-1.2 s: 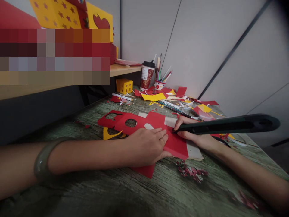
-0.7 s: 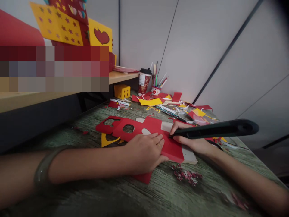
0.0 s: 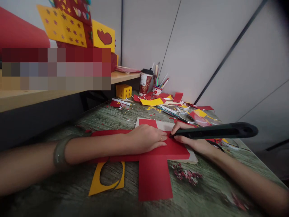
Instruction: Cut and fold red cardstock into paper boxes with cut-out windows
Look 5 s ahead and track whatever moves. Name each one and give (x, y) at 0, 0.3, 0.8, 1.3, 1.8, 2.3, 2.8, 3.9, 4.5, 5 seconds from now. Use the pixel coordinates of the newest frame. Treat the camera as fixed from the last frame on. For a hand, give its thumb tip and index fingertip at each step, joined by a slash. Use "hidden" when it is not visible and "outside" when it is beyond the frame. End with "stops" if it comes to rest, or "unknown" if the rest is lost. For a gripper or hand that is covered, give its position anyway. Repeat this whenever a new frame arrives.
red cardstock box template with cut-outs: (151, 152) (151, 154) (151, 155) (152, 155) (149, 160) (144, 130) (182, 121) (177, 118) (174, 118) (158, 130)
dark green utility knife: (214, 131) (216, 134) (217, 132) (216, 128) (219, 126) (223, 141) (283, 148) (269, 169) (267, 163) (231, 153)
left hand: (166, 143)/(168, 139) (165, 144)/(168, 138) (164, 144)/(167, 140) (166, 146)/(168, 137) (165, 162)/(180, 135) (161, 156)/(168, 154) (161, 114)/(171, 114) (184, 132)/(187, 121) (183, 134)/(185, 132) (168, 174)/(175, 155)
right hand: (175, 137)/(173, 136) (175, 137)/(175, 137) (176, 137)/(175, 137) (178, 135)/(177, 134) (183, 118)/(179, 116) (183, 126)/(179, 125) (202, 121)/(205, 116) (197, 129)/(210, 127) (195, 127)/(205, 123) (181, 139)/(181, 134)

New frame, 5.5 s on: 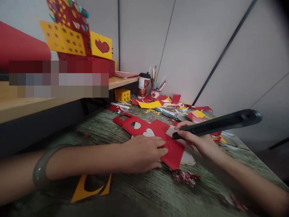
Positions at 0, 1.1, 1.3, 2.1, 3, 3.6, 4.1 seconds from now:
red cardstock box template with cut-outs: (154, 133) (153, 131) (154, 131) (154, 132) (154, 133) (154, 131) (149, 141)
dark green utility knife: (218, 125) (215, 141) (218, 145) (218, 148) (218, 150) (219, 148) (225, 142)
left hand: (161, 165)/(168, 152) (162, 163)/(169, 148) (163, 163)/(170, 147) (161, 162)/(169, 148) (162, 162)/(169, 148) (166, 158)/(170, 150) (172, 127)/(169, 128)
right hand: (178, 130)/(177, 130) (174, 138)/(176, 140) (175, 138)/(176, 140) (176, 141)/(179, 143) (177, 143)/(180, 144) (177, 142)/(180, 144) (177, 143)/(178, 143)

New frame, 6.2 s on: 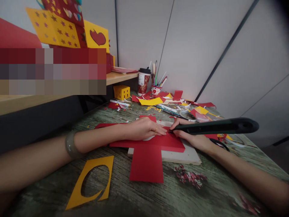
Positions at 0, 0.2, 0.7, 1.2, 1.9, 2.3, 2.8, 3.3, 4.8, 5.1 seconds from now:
red cardstock box template with cut-outs: (147, 146) (147, 145) (147, 146) (147, 145) (147, 145) (144, 145) (158, 168) (157, 171) (159, 174) (159, 174)
dark green utility knife: (214, 127) (215, 128) (219, 128) (221, 128) (222, 127) (217, 121) (217, 122) (219, 127) (225, 129) (224, 126)
left hand: (158, 133)/(168, 136) (158, 133)/(168, 136) (158, 133)/(167, 136) (158, 132)/(168, 136) (158, 133)/(167, 135) (161, 123)/(158, 123) (154, 130)/(153, 131) (155, 135)/(171, 139) stops
right hand: (175, 131)/(172, 132) (175, 131)/(172, 132) (176, 132)/(174, 132) (177, 133)/(176, 134) (178, 134)/(177, 134) (177, 132)/(174, 132) (176, 132)/(173, 131) (177, 133)/(176, 134) (179, 135)/(178, 135) (180, 135)/(180, 135)

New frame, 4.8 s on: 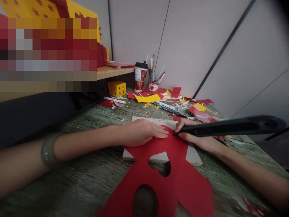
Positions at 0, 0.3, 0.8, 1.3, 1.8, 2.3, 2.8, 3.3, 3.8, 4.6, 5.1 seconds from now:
red cardstock box template with cut-outs: (157, 178) (157, 178) (157, 176) (167, 184) (169, 165) (170, 166) (169, 167) (169, 168) (169, 169) (169, 169) (169, 164)
dark green utility knife: (229, 127) (229, 125) (224, 119) (218, 118) (204, 114) (208, 118) (210, 118) (211, 119) (210, 118) (212, 119) (217, 93)
left hand: (152, 134)/(169, 138) (153, 134)/(168, 138) (168, 133)/(176, 127) (166, 133)/(164, 129) (163, 126)/(161, 123) (161, 127)/(163, 126) (160, 127)/(161, 127) (160, 127)/(161, 128) (161, 127)/(161, 129) (160, 127)/(161, 128) (167, 138)/(170, 123)
right hand: (179, 134)/(178, 134) (180, 134)/(179, 134) (181, 135)/(178, 135) (180, 134)/(174, 134) (172, 125)/(169, 125) (173, 125)/(170, 125) (174, 126)/(171, 126) (175, 127)/(172, 126) (175, 126)/(172, 125) (175, 127)/(172, 126) (188, 105)/(185, 109)

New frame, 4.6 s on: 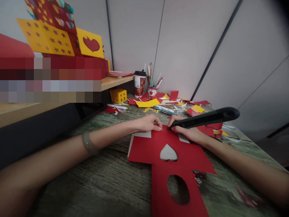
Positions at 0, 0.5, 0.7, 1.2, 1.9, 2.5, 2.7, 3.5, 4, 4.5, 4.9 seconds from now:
red cardstock box template with cut-outs: (171, 168) (170, 163) (167, 158) (166, 144) (166, 86) (175, 89) (180, 91) (186, 85) (203, 75) (244, 56) (239, 51)
dark green utility knife: (204, 119) (207, 97) (231, 78) (222, 73) (212, 92) outside hidden outside outside hidden hidden
left hand: (160, 130)/(161, 131) (167, 138)/(169, 125) (161, 132)/(165, 121) (157, 99)/(156, 97) (164, 91)/(166, 76) (186, 100)/(183, 91) (191, 103)/(186, 95) (188, 108)/(182, 97) (187, 106)/(181, 94) (193, 109)/(181, 87) (191, 108)/(184, 92)
right hand: (173, 128)/(171, 128) (183, 108)/(181, 112) (193, 101)/(187, 97) (200, 90)/(195, 97) (187, 93)/(176, 97) (196, 92)/(188, 85) (196, 93)/(190, 89) unknown

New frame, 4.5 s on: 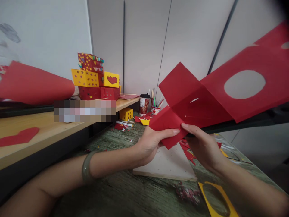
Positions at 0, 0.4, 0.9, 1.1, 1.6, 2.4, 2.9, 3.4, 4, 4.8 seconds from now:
red cardstock box template with cut-outs: (203, 102) (201, 99) (201, 97) (198, 99) (152, 111) (156, 115) (157, 113) (159, 112) (155, 109) (140, 148)
dark green utility knife: (242, 122) (244, 119) (244, 117) (243, 112) (183, 128) (176, 146) (176, 146) (176, 146) (176, 146) (185, 122)
left hand: (179, 131)/(173, 115) (178, 131)/(175, 118) (175, 130)/(178, 127) (169, 118)/(174, 119) (155, 107)/(158, 111) (160, 113)/(162, 115) (166, 117)/(168, 117) (168, 116)/(170, 120) (160, 115)/(160, 112) (144, 150)/(147, 176)
right hand: (183, 123)/(181, 124) (183, 121)/(180, 121) (186, 119)/(186, 119) (184, 121)/(184, 121) (182, 130)/(195, 138) (175, 128)/(173, 122) (173, 127)/(176, 134) (173, 129)/(173, 132) (190, 114)/(186, 116) (187, 129)/(191, 127)

